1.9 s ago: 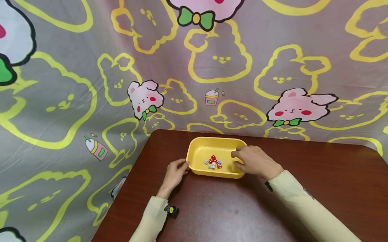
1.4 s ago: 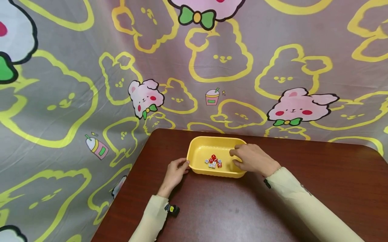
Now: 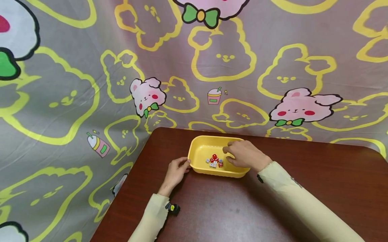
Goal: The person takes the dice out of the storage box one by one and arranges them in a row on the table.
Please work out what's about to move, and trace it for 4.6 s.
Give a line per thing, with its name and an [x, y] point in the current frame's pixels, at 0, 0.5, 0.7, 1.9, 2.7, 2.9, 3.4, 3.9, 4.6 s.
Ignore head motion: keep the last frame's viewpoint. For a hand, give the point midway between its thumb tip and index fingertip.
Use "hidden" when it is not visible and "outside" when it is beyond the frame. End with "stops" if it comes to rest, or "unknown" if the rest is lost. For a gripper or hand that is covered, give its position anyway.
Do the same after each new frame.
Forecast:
right hand: [227, 158] [226, 156] [225, 156] [220, 155] [217, 154] [216, 154] [216, 153] [215, 152] [212, 152]

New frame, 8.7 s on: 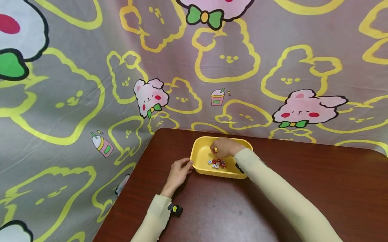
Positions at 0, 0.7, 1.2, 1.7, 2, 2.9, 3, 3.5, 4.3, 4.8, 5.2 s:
red die with white pips: [215, 153] [215, 151] [217, 151] [219, 151] [221, 153] [223, 154] [223, 154] [225, 154] [228, 154] [231, 155] [232, 154]
right hand: [216, 156] [216, 156] [218, 155] [220, 155] [222, 157] [223, 157] [224, 157] [226, 158] [228, 158] [230, 159] [231, 159]

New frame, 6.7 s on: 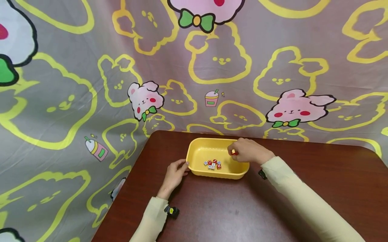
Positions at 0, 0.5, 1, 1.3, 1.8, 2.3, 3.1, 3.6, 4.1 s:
red die with white pips: [233, 154] [237, 154] [240, 154] [243, 155] [246, 155] [251, 156] [261, 160] [266, 165] [269, 169]
right hand: [233, 158] [237, 157] [240, 158] [241, 158] [246, 159] [251, 160] [262, 164] [267, 167] [270, 170]

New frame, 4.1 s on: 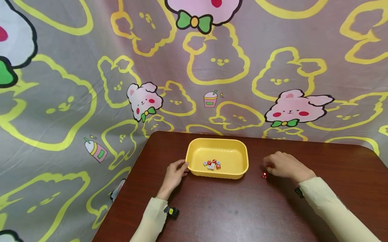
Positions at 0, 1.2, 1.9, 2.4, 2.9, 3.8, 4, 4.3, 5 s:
right hand: [269, 170] [274, 175] [273, 174] [270, 167] [261, 163] [238, 156] [234, 156] [227, 156] [218, 156]

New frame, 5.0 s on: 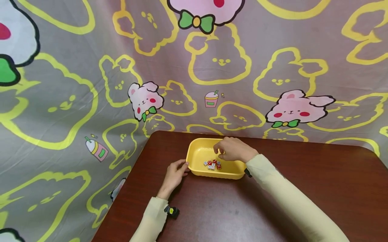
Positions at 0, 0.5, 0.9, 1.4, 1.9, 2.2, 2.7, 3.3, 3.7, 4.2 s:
right hand: [218, 156] [215, 154] [214, 157] [213, 158] [215, 160] [215, 162] stops

